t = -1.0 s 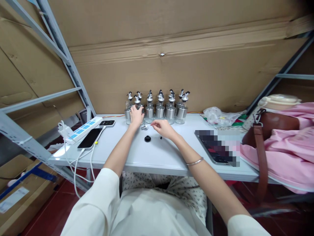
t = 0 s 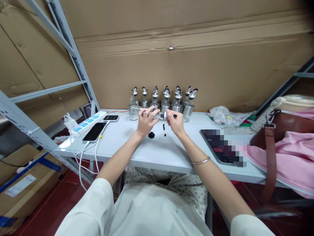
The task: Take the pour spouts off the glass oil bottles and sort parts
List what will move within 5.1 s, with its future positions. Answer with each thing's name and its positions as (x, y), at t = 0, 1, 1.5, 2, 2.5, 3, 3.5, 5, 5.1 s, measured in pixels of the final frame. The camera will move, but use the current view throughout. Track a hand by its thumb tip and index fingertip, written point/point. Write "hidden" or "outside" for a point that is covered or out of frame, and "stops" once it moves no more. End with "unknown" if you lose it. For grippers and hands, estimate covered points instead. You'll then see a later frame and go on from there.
glass oil bottle with steel sleeve: (149, 115) (143, 113) (145, 114) (144, 117) (144, 117) (144, 117) (145, 117) (137, 116) (138, 115)
silver pour spout: (167, 115) (160, 116) (164, 115) (162, 116) (161, 116) (159, 117) (164, 116) (174, 111) (174, 111)
black round spout collar: (165, 115) hidden hidden (159, 116) (157, 116) (157, 117) (161, 117) (172, 111) (172, 111)
black spout lever: (175, 116) (166, 116) (167, 116) (168, 116) (167, 117) (165, 118) (171, 116) hidden hidden
left hand: (156, 118)/(157, 121) (145, 114)/(152, 111) (149, 114)/(157, 111) (150, 121)/(152, 114) (149, 121)/(152, 114) (149, 120)/(152, 113) (150, 119)/(154, 114) (141, 114)/(136, 105) (140, 117)/(136, 104)
right hand: (167, 110)/(168, 121) (158, 113)/(159, 118) (166, 106)/(166, 119) (162, 110)/(163, 122) (161, 112)/(163, 119) (158, 117)/(159, 117) (165, 112)/(166, 119) (174, 108)/(172, 112) (174, 109)/(172, 112)

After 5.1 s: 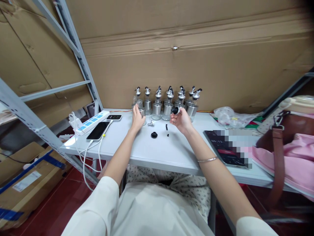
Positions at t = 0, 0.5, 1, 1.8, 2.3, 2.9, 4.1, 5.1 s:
glass oil bottle with steel sleeve: (141, 115) (144, 112) (146, 108) stops
silver pour spout: (177, 111) (176, 112) (175, 112) (170, 114) (159, 122) (159, 122) (154, 116) (153, 116)
black round spout collar: (175, 111) (174, 110) (174, 110) (167, 114) hidden hidden (150, 119) (150, 119)
black spout lever: hidden hidden hidden (175, 113) (164, 118) (164, 119) (170, 125) (168, 128)
left hand: (143, 117)/(139, 104) (143, 120)/(147, 113) (137, 118)/(137, 106) (150, 116)/(147, 106) (161, 124)/(161, 119) (160, 124)/(158, 124) (155, 117)/(153, 117) (155, 118)/(152, 118)
right hand: (178, 109)/(175, 112) (177, 109)/(175, 113) (176, 109)/(174, 113) (167, 110)/(169, 115) (159, 120)/(160, 120) (160, 119)/(161, 122) (172, 124)/(171, 125) (175, 128)/(167, 126)

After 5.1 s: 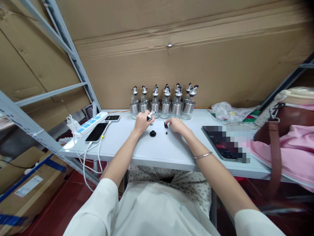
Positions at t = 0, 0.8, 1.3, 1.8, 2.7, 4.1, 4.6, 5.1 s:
silver pour spout: (151, 115) (154, 117) (158, 119) (159, 119) (160, 119) (156, 117) stops
black round spout collar: (148, 118) (151, 120) (155, 122) hidden hidden (153, 121) stops
left hand: (153, 117)/(150, 117) (156, 119)/(152, 119) (162, 122)/(156, 120) (161, 121)/(159, 118) (158, 119)/(163, 119) (159, 120)/(154, 120) stops
right hand: (173, 126)/(165, 124) (166, 121)/(164, 123) (160, 112)/(162, 120) (159, 112)/(167, 119) (160, 117)/(168, 121) (165, 129)/(169, 132) (168, 131)/(169, 133) (169, 131)/(170, 133)

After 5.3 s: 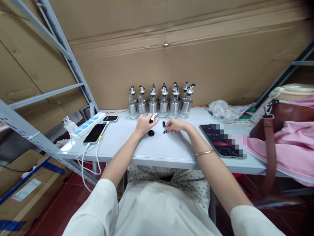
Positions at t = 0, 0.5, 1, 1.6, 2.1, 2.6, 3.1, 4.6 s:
black round spout collar: (151, 121) (151, 121) (151, 121) (154, 121) (157, 119) (160, 117) (163, 114) (160, 115)
left hand: (157, 120)/(152, 120) (157, 120)/(153, 119) (157, 120)/(152, 120) (161, 121)/(154, 122) (159, 119)/(158, 121) (155, 115)/(156, 114) (157, 117)/(157, 112) (155, 111)/(152, 122)
right hand: (168, 130)/(168, 132) (161, 132)/(166, 133) (160, 134)/(166, 133) (157, 116)/(161, 121) (159, 112)/(161, 113) (158, 113)/(158, 115) (160, 107)/(165, 116) (160, 110)/(164, 121)

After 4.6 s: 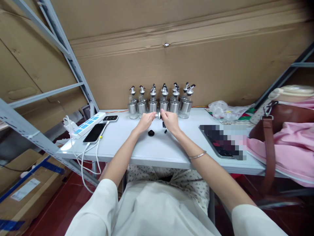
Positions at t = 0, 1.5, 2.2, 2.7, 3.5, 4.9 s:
silver pour spout: (158, 115) (153, 115) (158, 115) (154, 113) (145, 111) (145, 127)
black round spout collar: (160, 115) (157, 115) (162, 115) (159, 113) (160, 113) (157, 132)
left hand: (156, 111)/(152, 122) (151, 113)/(150, 120) (156, 116)/(155, 117) (152, 112)/(150, 118) (140, 110)/(142, 116) (150, 112)/(146, 107)
right hand: (161, 110)/(164, 121) (159, 117)/(157, 117) (162, 111)/(163, 109) (159, 112)/(161, 110) (161, 116)/(159, 114) (154, 132)/(153, 131)

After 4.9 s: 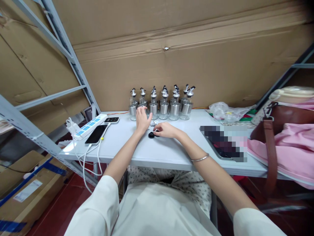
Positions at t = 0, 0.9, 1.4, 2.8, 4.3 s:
glass oil bottle with steel sleeve: (154, 109) (154, 109) (155, 108) (155, 115) (153, 109)
silver pour spout with black lever: (154, 94) (154, 94) (155, 91) (139, 104) (128, 116)
left hand: (150, 114)/(147, 109) (143, 102)/(145, 95) (157, 102)/(155, 95) (140, 93)/(143, 105) (131, 110)/(135, 116)
right hand: (154, 133)/(153, 133) (155, 129)/(153, 128) (156, 126)/(152, 122) (159, 123)/(158, 112) (154, 113)/(156, 103)

